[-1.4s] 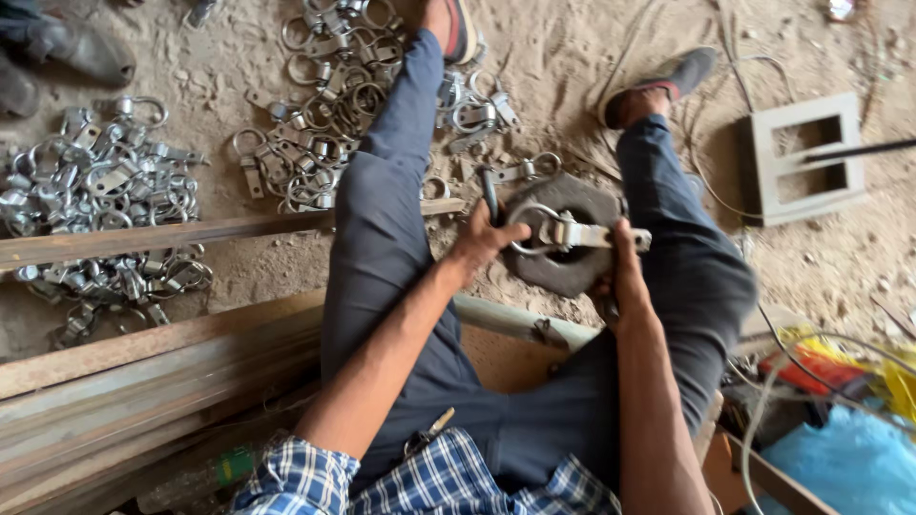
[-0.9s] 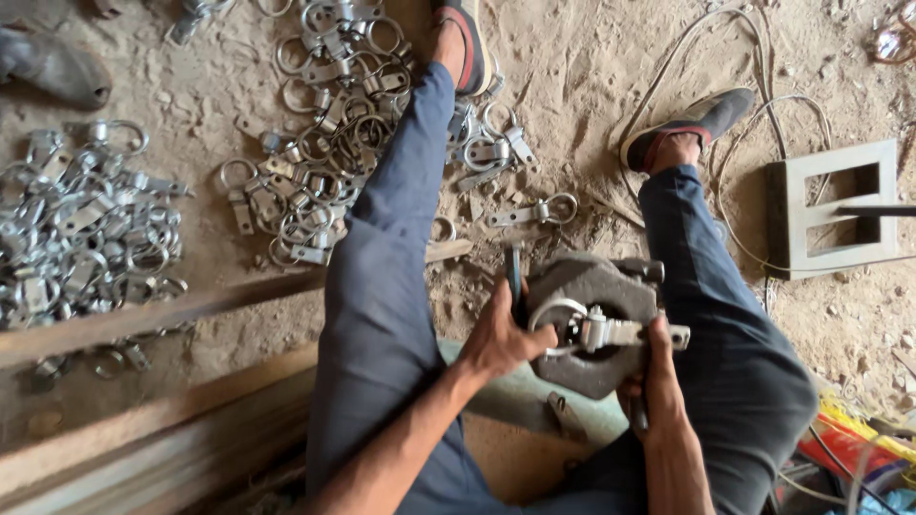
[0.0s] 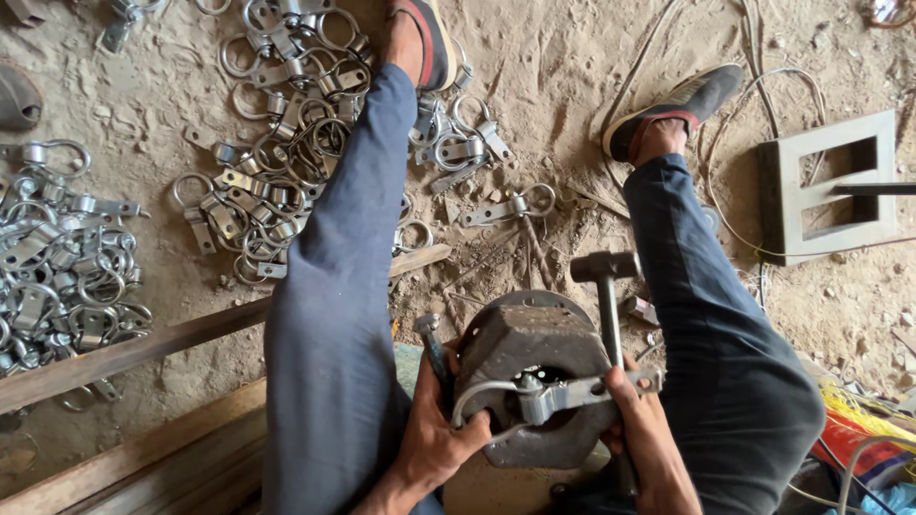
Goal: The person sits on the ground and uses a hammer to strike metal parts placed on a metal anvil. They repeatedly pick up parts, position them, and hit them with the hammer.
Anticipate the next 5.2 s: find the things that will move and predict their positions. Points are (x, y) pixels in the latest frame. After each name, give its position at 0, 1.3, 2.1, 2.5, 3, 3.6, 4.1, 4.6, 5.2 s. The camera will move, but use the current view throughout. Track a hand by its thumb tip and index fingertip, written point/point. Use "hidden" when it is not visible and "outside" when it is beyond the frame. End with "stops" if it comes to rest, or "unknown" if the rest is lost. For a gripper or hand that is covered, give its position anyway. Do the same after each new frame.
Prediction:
hammer: (610, 322) (686, 362) (692, 361) (789, 414) outside outside outside (762, 503) (761, 498)
steel punch: (437, 355) (543, 348) (647, 389) (649, 399) (645, 381) (654, 382) (632, 379) (627, 367) (645, 387)
metal strap with ring: (544, 399) (602, 423) (562, 443) stops
left hand: (483, 417)/(467, 346) (564, 393)/(556, 376) (655, 409)/(664, 369) (659, 420)/(658, 374) (652, 406)/(648, 361) (651, 410)/(656, 357) (648, 396)/(648, 364) (654, 392)/(653, 362) (642, 394)/(666, 367)
right hand: (610, 363)/(601, 360) (664, 368)/(640, 369) (667, 370)/(642, 377) (749, 467)/(713, 437) outside outside outside outside outside

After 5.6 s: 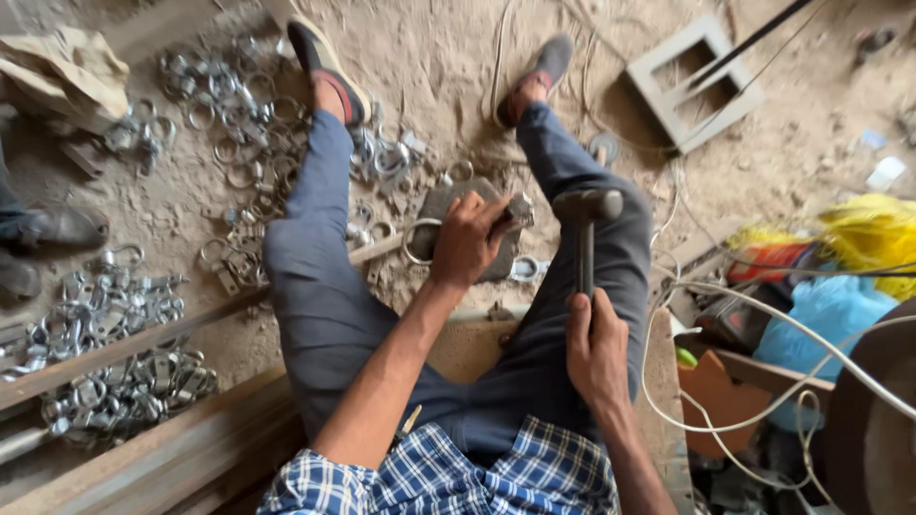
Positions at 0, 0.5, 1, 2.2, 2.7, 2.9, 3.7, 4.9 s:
hammer: (585, 255) (572, 243) (631, 291) (612, 280) (605, 279) (607, 276) stops
steel punch: (512, 215) (521, 215) (482, 206) (393, 213) (404, 135) (461, 109) (415, 270) (376, 233)
metal strap with ring: (431, 239) (431, 239) (431, 239) (431, 239) (461, 223) (466, 240) (465, 230) (466, 229)
left hand: (519, 223)/(512, 196) (528, 229)/(516, 207) (504, 212)/(501, 197) (424, 224)/(416, 217) (412, 168)/(399, 158) (444, 143)/(440, 129) (447, 288)/(425, 292) (402, 235)/(402, 222)
right hand: (582, 297)/(574, 310) (572, 295)/(578, 296) (640, 319)/(605, 332) (625, 309)/(592, 323) (618, 310)/(588, 323) (619, 309)/(588, 321) (625, 311)/(593, 323) (629, 303)/(598, 315)

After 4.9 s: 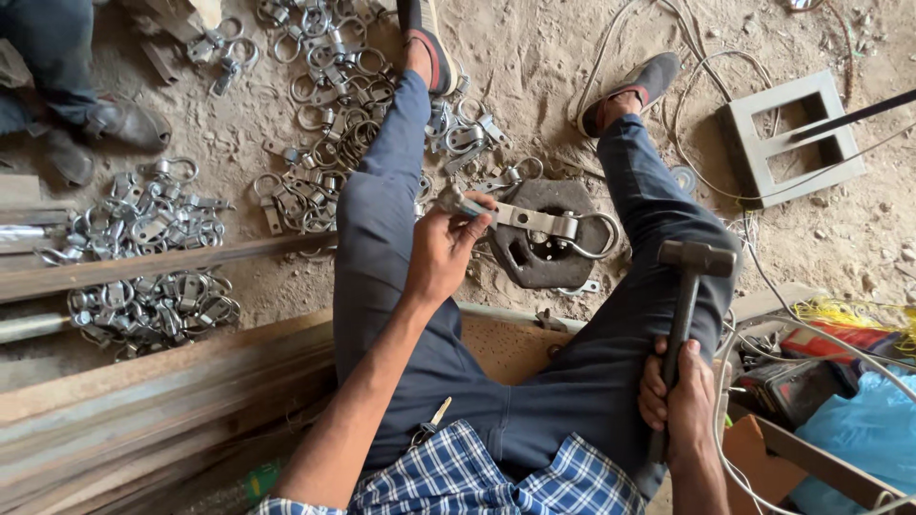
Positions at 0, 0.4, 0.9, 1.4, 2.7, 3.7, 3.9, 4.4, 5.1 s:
hammer: (684, 308) (688, 303) (683, 305) (635, 274) (584, 255) (663, 314) (656, 316) (612, 292) (615, 304)
steel punch: (461, 207) (481, 200) (511, 207) (513, 217) (505, 222) (483, 194) (502, 200) (530, 213) (509, 204)
metal strap with ring: (555, 226) (561, 223) (559, 228) (552, 251) (552, 251) (552, 233) stops
left hand: (488, 216)/(489, 204) (509, 211)/(507, 204) (522, 222)/(517, 206) (521, 232)/(514, 220) (529, 222)/(527, 195) (506, 209)/(507, 200) (515, 218)/(513, 204) (526, 228)/(527, 208) (516, 217)/(510, 201)
right hand: (694, 342)/(658, 345) (695, 340)/(656, 348) (689, 342)/(651, 352) (627, 343)/(614, 352) (592, 309)/(596, 312) (681, 357)/(631, 361) (662, 357)/(627, 366) (608, 339)/(606, 358) (627, 355)/(619, 362)

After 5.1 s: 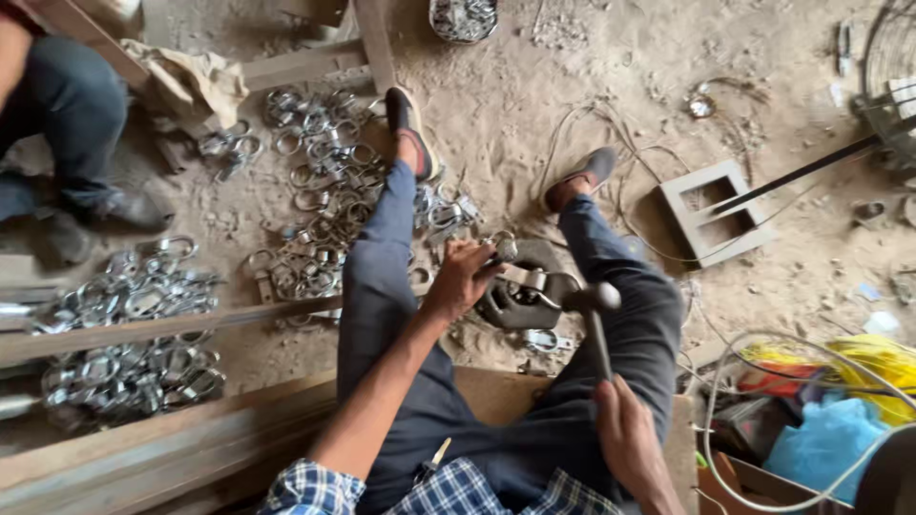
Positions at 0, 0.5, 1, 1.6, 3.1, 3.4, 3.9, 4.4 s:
hammer: (597, 336) (645, 344) (629, 343) (633, 297) (621, 338) (585, 300) (578, 291) (627, 339)
steel punch: (498, 253) (483, 239) (500, 245) (518, 245) (500, 249) (508, 251) (513, 256) (483, 312)
left hand: (505, 264)/(499, 252) (499, 247)/(499, 239) (509, 256)/(507, 247) (523, 259)/(518, 238) (505, 264)/(501, 248) (513, 262)/(508, 241) (511, 257)/(513, 237) (494, 327)/(490, 319)
right hand: (613, 382)/(606, 391) (646, 379)/(624, 388) (624, 381)/(612, 402) (630, 363)/(625, 367) (622, 383)/(608, 399) (601, 352)/(601, 359) (584, 344)/(594, 332) (640, 379)/(610, 390)

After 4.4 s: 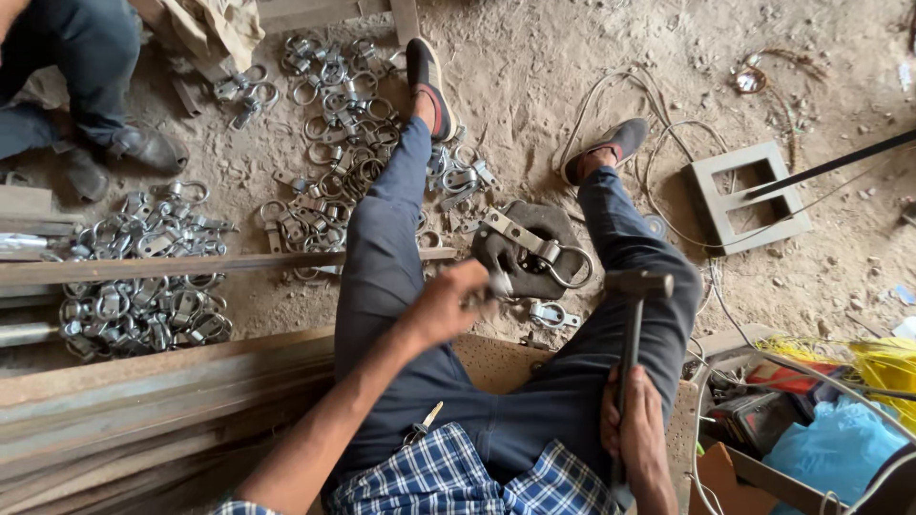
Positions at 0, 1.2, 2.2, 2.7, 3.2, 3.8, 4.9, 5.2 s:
hammer: (633, 329) (627, 333) (617, 312) (568, 303) (653, 303) (626, 315) stops
steel punch: (490, 289) hidden hidden hidden (489, 231) stops
metal strap with ring: (544, 249) hidden (507, 260) (505, 268) (509, 259) (512, 274) (525, 264) (523, 266)
left hand: (499, 305)/(495, 297) (582, 259)/(610, 228) (480, 263)/(470, 240) (483, 259)/(476, 237) (477, 261)/(477, 237) (478, 277)/(477, 264) (486, 275)/(484, 273) (481, 277)/(481, 278)
right hand: (642, 370)/(609, 378) (647, 365)/(606, 377) (616, 363)/(607, 377) (568, 343)/(561, 357) (654, 352)/(626, 358) (644, 342)/(619, 355) (629, 337)/(613, 356) (628, 337)/(612, 356)

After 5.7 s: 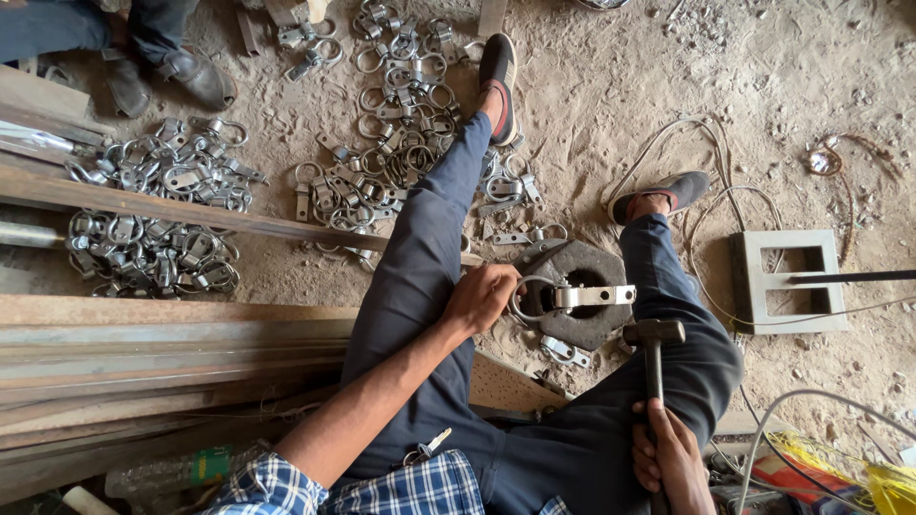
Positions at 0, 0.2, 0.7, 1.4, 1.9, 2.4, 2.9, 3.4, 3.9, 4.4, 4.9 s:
hammer: (653, 369) (652, 370) (654, 367) (639, 356) (657, 355) (647, 355) (701, 342) (767, 343) (719, 355) (634, 336) (643, 353)
steel punch: (544, 257) (544, 257) (544, 257) (544, 257) (544, 257) (544, 257) (544, 257) (544, 257) (544, 257) (544, 257) (531, 303)
left hand: (513, 274)/(513, 295) (499, 263)/(515, 296) (530, 285)/(520, 294) (532, 286)/(523, 293) (535, 282)/(527, 289) (529, 278)/(522, 287) (526, 278)/(520, 288) (531, 278)/(527, 287) (529, 290)/(518, 303) (530, 289)/(517, 301) (540, 309)/(533, 285)
right hand: (658, 402)/(634, 411) (658, 402)/(634, 413) (648, 397)/(629, 411) (624, 407)/(622, 403) (636, 401)/(629, 400) (626, 401)/(618, 399) (656, 397)/(643, 400) (700, 398)/(675, 397) (690, 407)/(665, 412) (623, 386)/(607, 394) (639, 398)/(610, 406)

